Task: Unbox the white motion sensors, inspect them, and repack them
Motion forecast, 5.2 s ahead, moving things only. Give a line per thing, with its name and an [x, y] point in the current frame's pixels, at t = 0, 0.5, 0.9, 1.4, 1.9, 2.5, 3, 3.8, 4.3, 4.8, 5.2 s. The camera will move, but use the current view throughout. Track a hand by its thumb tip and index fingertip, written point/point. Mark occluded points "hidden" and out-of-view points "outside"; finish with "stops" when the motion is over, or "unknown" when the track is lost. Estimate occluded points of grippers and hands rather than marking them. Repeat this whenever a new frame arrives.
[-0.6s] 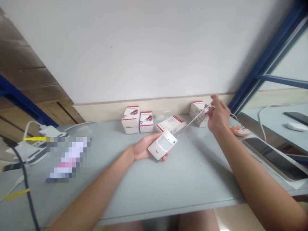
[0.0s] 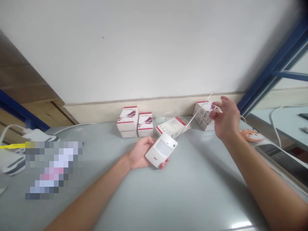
white motion sensor with antenna: [161, 150] [165, 152] [164, 151] [162, 148] [163, 150] [163, 149] [164, 148] [169, 150] [168, 150] [158, 142] [157, 139]
left hand: [156, 142]/[169, 146] [162, 143]/[173, 150] [161, 141]/[172, 148] [156, 141]/[169, 143] [160, 140]/[172, 147] [158, 143]/[171, 142] [157, 142]/[170, 141] [164, 146]/[176, 138] [164, 143]/[177, 141] [154, 133]/[165, 138] [155, 132]/[164, 135]
right hand: [220, 101]/[222, 99] [221, 99]/[223, 99] [236, 93]/[226, 99] [221, 101]/[223, 90] [219, 102]/[221, 90] [218, 102]/[221, 95] [217, 102]/[224, 95] [218, 102]/[223, 96] [220, 101]/[224, 96] [179, 125]/[171, 126] [183, 117]/[178, 115]

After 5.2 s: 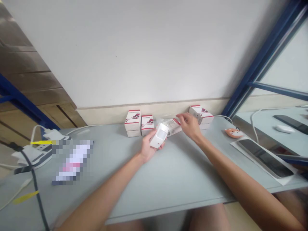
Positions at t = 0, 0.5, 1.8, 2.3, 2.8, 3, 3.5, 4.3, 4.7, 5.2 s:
white motion sensor with antenna: [159, 135] [156, 134] [164, 139] [164, 139] [167, 142] [168, 142] [163, 138] [169, 133] stops
clear plastic bag: [167, 121] [178, 115] [184, 122] [181, 124] [182, 124] [183, 124] [171, 121] [174, 120] [173, 122] [170, 127]
left hand: [157, 130]/[164, 132] [153, 127]/[159, 129] [159, 132]/[169, 134] [160, 130]/[166, 126] [165, 133]/[165, 127] [166, 134]/[171, 133] [160, 131]/[164, 131] [168, 135]/[167, 130] [166, 134]/[164, 129] [168, 137]/[165, 129]
right hand: [180, 118]/[176, 117] [186, 110]/[186, 109] [197, 110]/[196, 111] [193, 113]/[193, 113] [190, 113]/[189, 114] [190, 113]/[188, 114] [172, 127]/[173, 136] [172, 131]/[171, 133] [171, 138]/[171, 137] [171, 144]/[171, 140]

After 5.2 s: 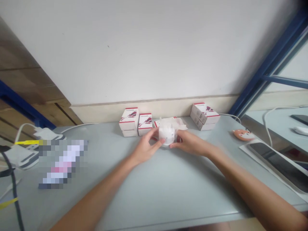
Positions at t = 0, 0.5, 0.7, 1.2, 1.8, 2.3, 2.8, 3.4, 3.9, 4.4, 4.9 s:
white motion sensor with antenna: [167, 135] [168, 136] [167, 137] [161, 133] [158, 132] [157, 132] [164, 130] [168, 138] [165, 135] [165, 129] [158, 135]
clear plastic bag: [169, 128] [168, 132] [167, 133] [160, 131] [159, 130] [157, 131] [165, 130] [168, 137] [164, 135] [165, 129] [159, 135]
left hand: [166, 140]/[164, 130] [169, 147]/[167, 133] [169, 144]/[166, 134] [167, 137]/[166, 131] [161, 135]/[162, 127] [160, 134]/[161, 126] [164, 139]/[157, 124] [163, 145]/[166, 135] [159, 128]/[161, 124] [164, 136]/[165, 141] [153, 123]/[158, 131]
right hand: [170, 147]/[170, 142] [170, 150]/[166, 144] [169, 151]/[165, 143] [173, 140]/[172, 140] [172, 130]/[168, 133] [169, 133]/[172, 137] [177, 131]/[178, 128] [178, 132]/[177, 131] [175, 127]/[179, 134] [177, 125]/[179, 131] [172, 136]/[175, 138]

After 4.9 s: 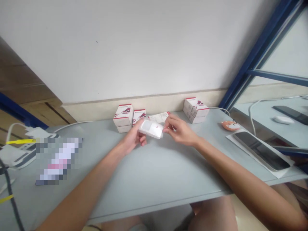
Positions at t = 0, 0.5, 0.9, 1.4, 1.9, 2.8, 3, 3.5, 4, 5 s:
white motion sensor with antenna: [151, 129] [148, 132] [182, 101] [171, 115] [166, 111] [161, 112] [160, 114] hidden hidden hidden
clear plastic bag: [151, 129] [149, 132] [182, 100] [172, 114] [167, 111] [162, 111] [162, 112] hidden hidden hidden
white and red cardboard box: [159, 118] [159, 118] [163, 122] [157, 132] [149, 128] [149, 127] [150, 126] [154, 126] [157, 137] [156, 135]
left hand: [145, 118]/[150, 126] [145, 115]/[151, 126] [163, 109]/[163, 110] [160, 139]/[161, 130] [153, 134]/[150, 124] [153, 134]/[149, 123] [153, 134]/[149, 123] [157, 137]/[148, 121] [163, 142]/[156, 129] [158, 136]/[150, 126]
right hand: [163, 130]/[167, 131] [156, 145]/[151, 125] [172, 115]/[173, 100] [167, 122]/[168, 112] [165, 125]/[161, 124] [172, 118]/[173, 106] [173, 116]/[169, 110] [165, 122]/[164, 115] [165, 121]/[167, 109] [157, 140]/[154, 126]

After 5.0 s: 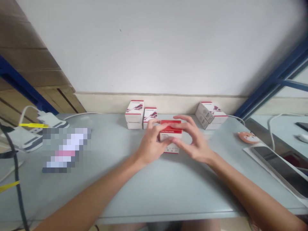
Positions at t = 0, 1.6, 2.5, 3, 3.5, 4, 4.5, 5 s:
white and red cardboard box: [171, 136] [158, 108] stops
white and red cardboard box: [212, 112] [200, 108] [184, 143] [181, 148] [166, 134] [172, 135] stops
left hand: [173, 138]/[166, 125] [148, 120]/[142, 111] [174, 147]/[189, 143] [174, 150]/[181, 155] [175, 144]/[162, 132] [172, 139]/[164, 124] [171, 139]/[162, 121] [170, 138]/[162, 120]
right hand: [172, 142]/[172, 126] [217, 108]/[201, 109] [196, 126]/[193, 140] [184, 129]/[179, 130] [190, 143]/[193, 127] [184, 134]/[185, 120] unknown

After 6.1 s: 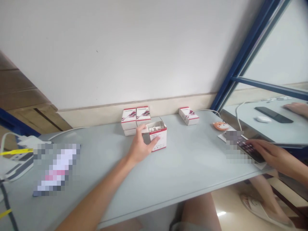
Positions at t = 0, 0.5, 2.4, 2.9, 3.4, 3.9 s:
white and red cardboard box: [157, 136] [157, 136] [157, 136] [157, 136] [150, 133] [152, 130]
right hand: [252, 145]/[247, 143] [254, 146]/[247, 144] [257, 149]/[250, 147] [265, 152]/[262, 150] [151, 122]/[149, 122] [159, 125]/[155, 117]

